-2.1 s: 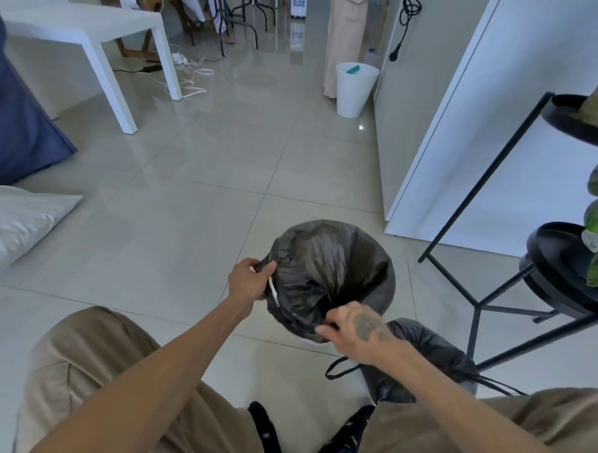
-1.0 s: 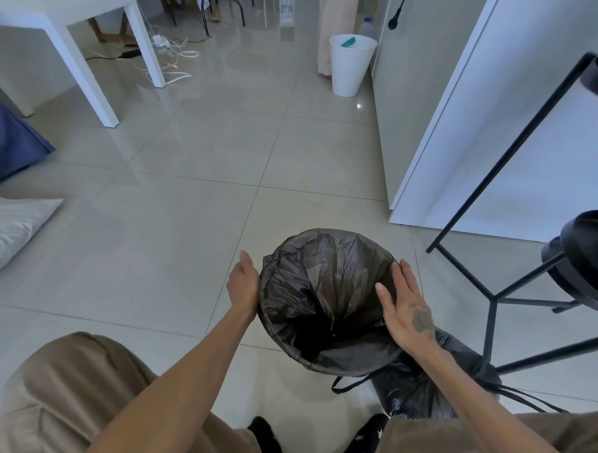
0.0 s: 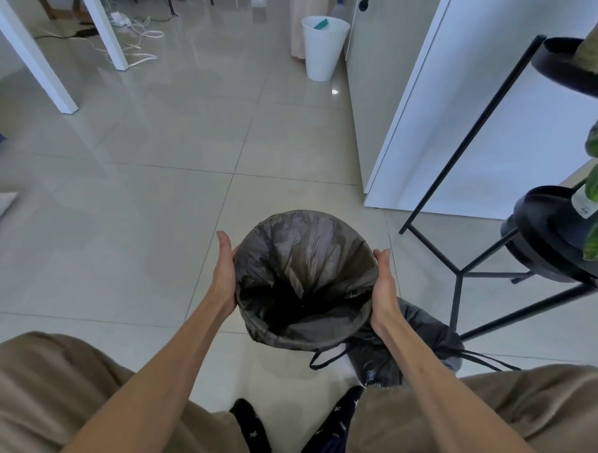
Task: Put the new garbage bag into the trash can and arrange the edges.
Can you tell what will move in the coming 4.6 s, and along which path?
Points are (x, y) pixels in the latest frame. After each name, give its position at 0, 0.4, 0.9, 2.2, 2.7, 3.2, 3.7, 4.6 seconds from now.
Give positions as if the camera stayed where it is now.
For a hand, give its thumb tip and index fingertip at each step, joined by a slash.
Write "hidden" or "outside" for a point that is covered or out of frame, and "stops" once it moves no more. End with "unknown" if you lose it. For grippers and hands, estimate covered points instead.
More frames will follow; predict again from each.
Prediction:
white trash can: (305, 283) (301, 278) (301, 276) (301, 276) (301, 276) (302, 278) (315, 242) (377, 217)
open black bin liner: (305, 278) (302, 273) (298, 271) (299, 271) (302, 271) (302, 274) (317, 236) (387, 196)
left hand: (222, 229)/(258, 240) (222, 220)/(256, 239) (326, 286)/(317, 303) (275, 288)/(280, 255) (245, 255)/(239, 242) (264, 276)/(235, 238) (269, 245)/(253, 203) (359, 175)/(336, 162)
right hand: (383, 250)/(370, 249) (364, 249)/(360, 252) (293, 254)/(297, 264) (321, 302)/(307, 253) (358, 266)/(377, 240) (339, 290)/(387, 271) (369, 259)/(396, 232) (434, 208)/(455, 220)

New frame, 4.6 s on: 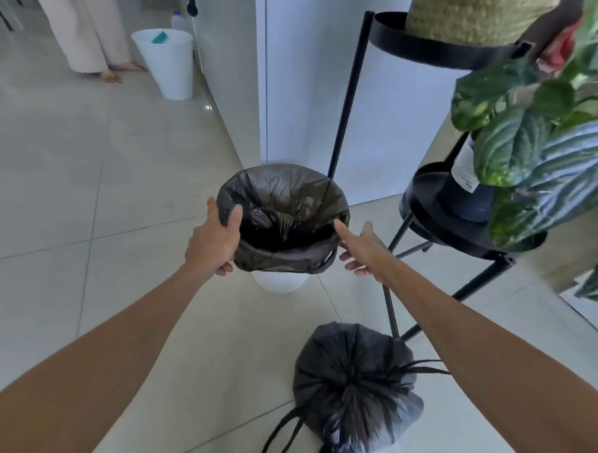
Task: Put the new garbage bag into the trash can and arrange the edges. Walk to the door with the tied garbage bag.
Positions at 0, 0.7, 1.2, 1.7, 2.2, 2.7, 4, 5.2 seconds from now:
tied black garbage bag: (355, 385) (357, 395) (349, 384) (362, 392) outside hidden hidden hidden
left hand: (239, 208)/(209, 198) (340, 416)/(336, 415) (338, 424)/(323, 406) (356, 399)/(355, 415) unknown
right hand: (335, 220)/(360, 222) (436, 422)/(427, 388) (427, 399)/(417, 370) (461, 396)/(452, 379) unknown

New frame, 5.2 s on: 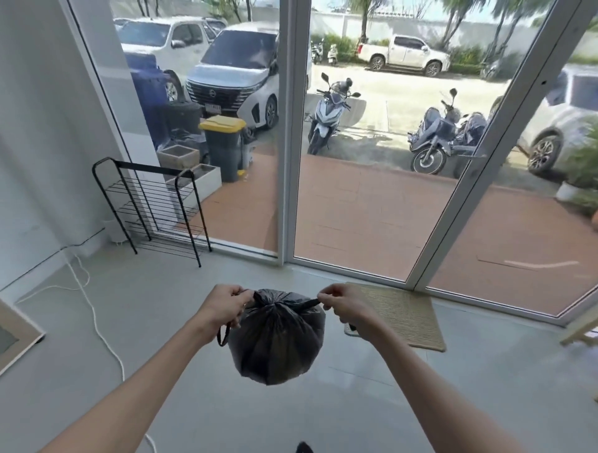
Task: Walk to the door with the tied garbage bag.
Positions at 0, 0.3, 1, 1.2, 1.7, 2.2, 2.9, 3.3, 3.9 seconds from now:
tied black garbage bag: (276, 335) (274, 269) (254, 219) (253, 217) (261, 241) (268, 250) stops
left hand: (251, 291)/(251, 303) (250, 243)/(248, 255) (241, 210)/(239, 217) (239, 213)/(238, 216) (250, 236)/(247, 237) (257, 246)/(258, 247) (257, 249)/(257, 250) (259, 247)/(260, 247) (257, 245)/(253, 244)
right hand: (319, 294)/(319, 300) (304, 246)/(304, 250) (280, 218)/(278, 217) (275, 220)/(275, 220) (280, 242)/(278, 244) (285, 251)/(283, 251) (287, 253)/(285, 253) (288, 253)/(288, 253) (290, 250)/(294, 250)

